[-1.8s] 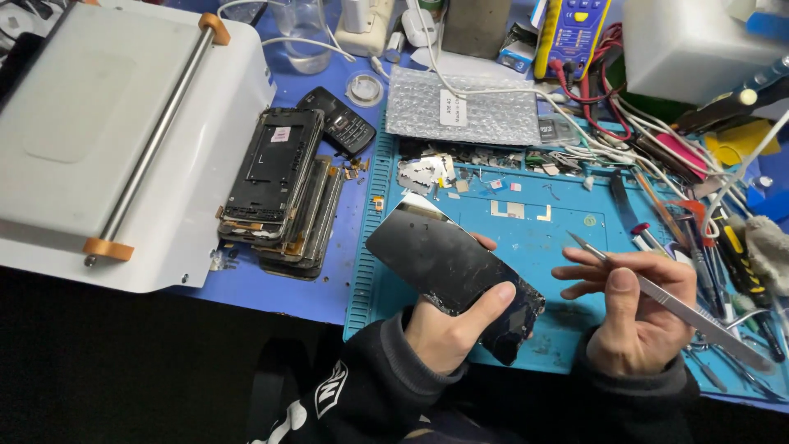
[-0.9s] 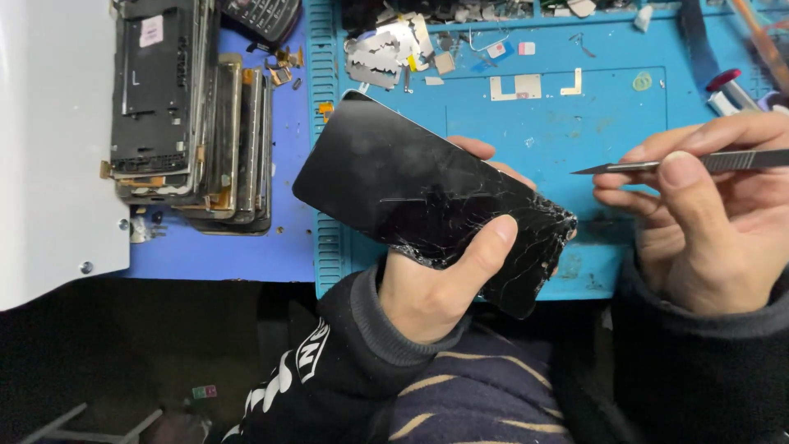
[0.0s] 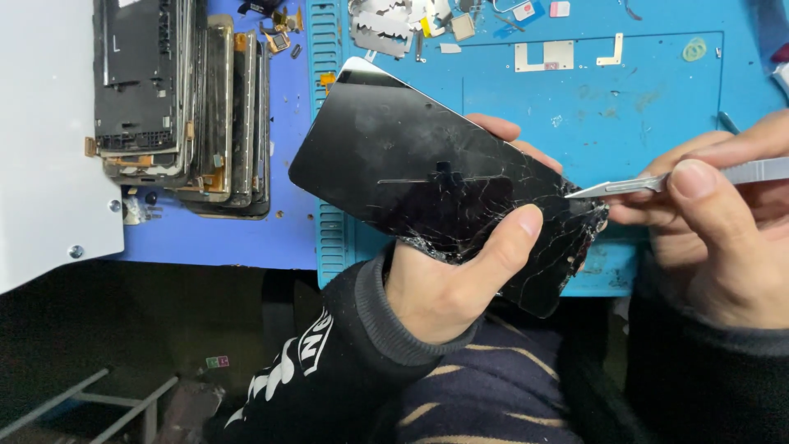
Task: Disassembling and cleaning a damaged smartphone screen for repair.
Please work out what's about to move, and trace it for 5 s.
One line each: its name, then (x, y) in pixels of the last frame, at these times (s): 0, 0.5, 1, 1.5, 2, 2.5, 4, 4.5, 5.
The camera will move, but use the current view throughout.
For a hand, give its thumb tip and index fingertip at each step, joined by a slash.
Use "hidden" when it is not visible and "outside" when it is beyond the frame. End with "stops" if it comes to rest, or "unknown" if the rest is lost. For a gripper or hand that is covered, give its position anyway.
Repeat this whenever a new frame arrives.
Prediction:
cracked black smartphone screen: (444, 185) (438, 189) (446, 184) (452, 187) (456, 192) (447, 183) (448, 203) (446, 195) (452, 178)
metal scalpel: (697, 179) (696, 180) (717, 165) (710, 162) (705, 178) (749, 154) (786, 200) outside (752, 173)
left hand: (530, 223)/(528, 171) (538, 229)/(523, 165) (542, 231)/(521, 158) (547, 230)/(519, 151) (532, 217)/(520, 147) (535, 224)/(513, 149) (542, 245)/(524, 159) (537, 238)/(521, 146) (555, 231)/(535, 146)
right hand: (693, 172)/(711, 169) (671, 161)/(697, 153) (677, 156)/(678, 160) (667, 154)/(673, 157) (673, 172)/(680, 178) (735, 164)/(722, 158) (692, 185)/(701, 124) outside/(751, 143) (688, 156)/(721, 158)

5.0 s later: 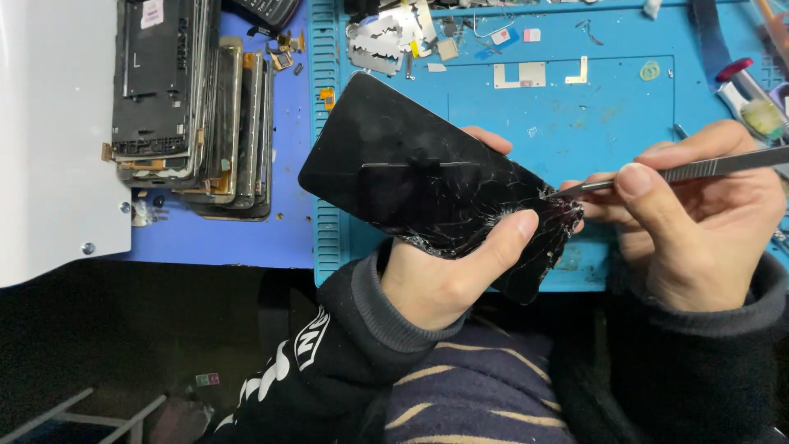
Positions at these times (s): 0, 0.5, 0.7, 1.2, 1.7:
cracked black smartphone screen: (439, 185) (441, 185) (438, 191) (435, 191) (422, 187)
metal scalpel: (678, 174) (679, 185) (671, 207) (696, 192) (591, 306)
left hand: (526, 225)/(504, 157) (517, 222)/(499, 152) (509, 225)/(499, 152) (509, 226)/(491, 157) (487, 208)/(469, 142)
right hand: (628, 163)/(654, 164) (621, 171)/(659, 175) (617, 193)/(657, 191) (652, 178)/(684, 186) (572, 250)/(574, 230)

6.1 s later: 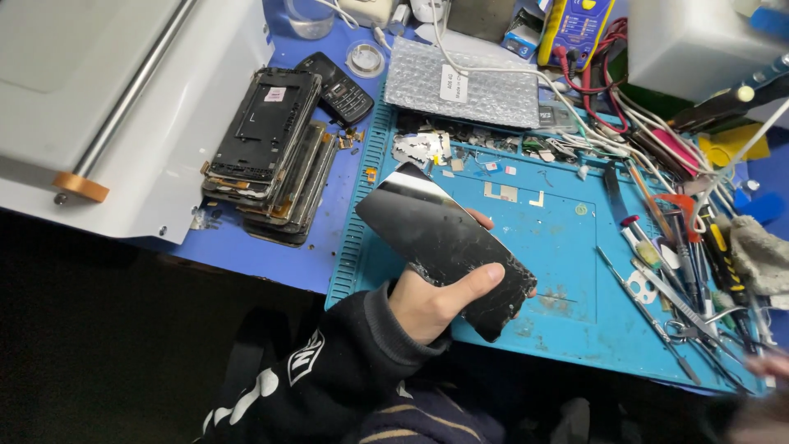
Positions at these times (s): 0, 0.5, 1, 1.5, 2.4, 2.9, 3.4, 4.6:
metal scalpel: hidden (626, 259) (610, 261) (598, 268) (626, 296) (639, 323) (586, 279) (570, 321)
left hand: (497, 275)/(491, 227) (500, 272)/(499, 231) (501, 268)/(504, 251) (501, 267)/(498, 234) (499, 266)/(495, 245) (496, 264)/(495, 244) (496, 265)/(496, 247) (489, 261)/(481, 234)

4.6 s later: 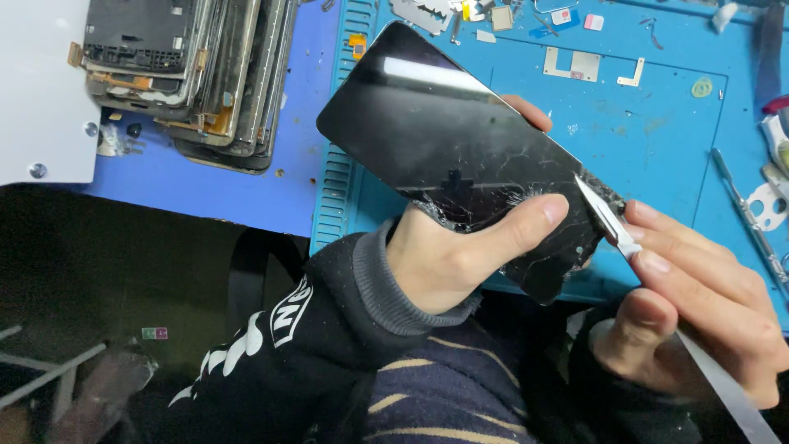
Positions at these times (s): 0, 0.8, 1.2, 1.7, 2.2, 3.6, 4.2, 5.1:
cracked black smartphone screen: (470, 160) (458, 160) (465, 164) (462, 161) (459, 154) (466, 160) (454, 160) (451, 159)
metal scalpel: (672, 314) (616, 294) (626, 299) (713, 280) (688, 293) (714, 261) (583, 312) (724, 266)
left hand: (551, 213)/(543, 160) (546, 213)/(529, 144) (550, 216)/(535, 143) (549, 214)/(534, 140) (559, 214)/(545, 143) (552, 220)/(540, 144) (533, 198)/(558, 163) (529, 184)/(521, 114)
right hand: (636, 297)/(668, 271) (593, 259)/(594, 240) (600, 248)/(598, 240) (699, 260)/(707, 235) (655, 259)/(665, 258) (688, 241)/(717, 226) (589, 285)/(584, 263) (649, 253)/(640, 236)

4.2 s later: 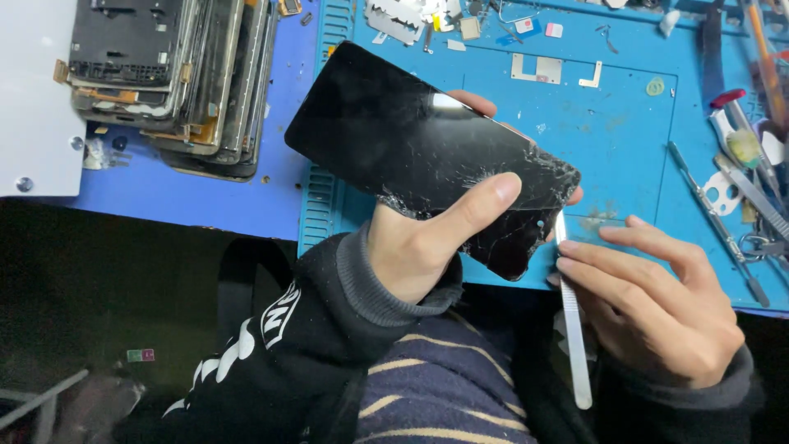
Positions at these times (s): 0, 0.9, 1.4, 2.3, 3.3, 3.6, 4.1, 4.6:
cracked black smartphone screen: (433, 157) (430, 156) (439, 153) (460, 145) (467, 147) (484, 153) stops
metal scalpel: (570, 302) (700, 250) outside (686, 199) (684, 201) (700, 192) (681, 154) (681, 158)
left hand: (510, 190)/(533, 155) (506, 176)/(496, 111) (519, 179)/(510, 103) (540, 196)/(538, 135) (545, 206)/(537, 145) (550, 218)/(531, 118) (554, 226)/(551, 187) (550, 225)/(569, 194)
right hand: (574, 275)/(567, 253) (628, 241)/(619, 225) (720, 238)/(707, 229) (688, 206)/(691, 200) (689, 208)/(682, 205) (713, 188)/(688, 185) (670, 146)/(688, 145) (667, 150)/(685, 152)

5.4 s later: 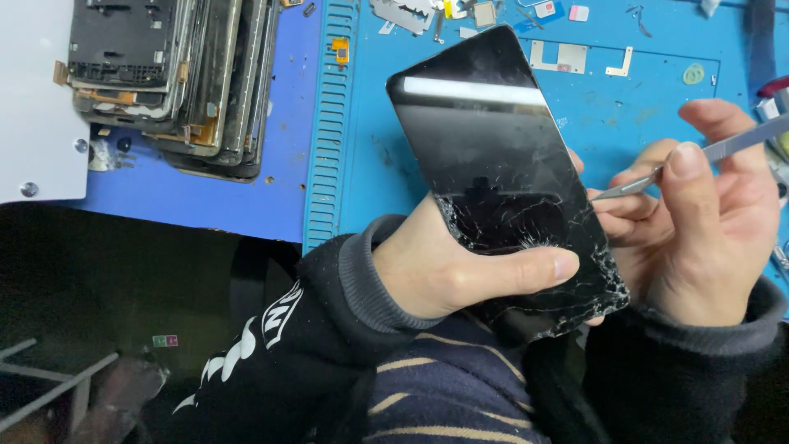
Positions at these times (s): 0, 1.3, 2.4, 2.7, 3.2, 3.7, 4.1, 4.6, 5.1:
metal scalpel: (703, 155) (691, 142) (705, 154) (705, 153) (699, 151) (700, 162) (722, 161) (661, 281) (622, 332)
left hand: (563, 268)/(568, 195) (563, 275)/(571, 191) (564, 267)/(565, 176) (565, 271)/(569, 190) (565, 273)/(571, 193) (562, 262)/(563, 173) (560, 259)/(558, 171) (562, 257)/(563, 174) (583, 271)/(593, 168)
right hand: (690, 153)/(696, 125) (681, 150)/(683, 125) (702, 156)/(715, 145) (703, 152)/(711, 143) (694, 155)/(700, 145) (699, 179)/(701, 159) (735, 182)/(718, 163) (628, 233)/(666, 237) (603, 263)/(622, 226)

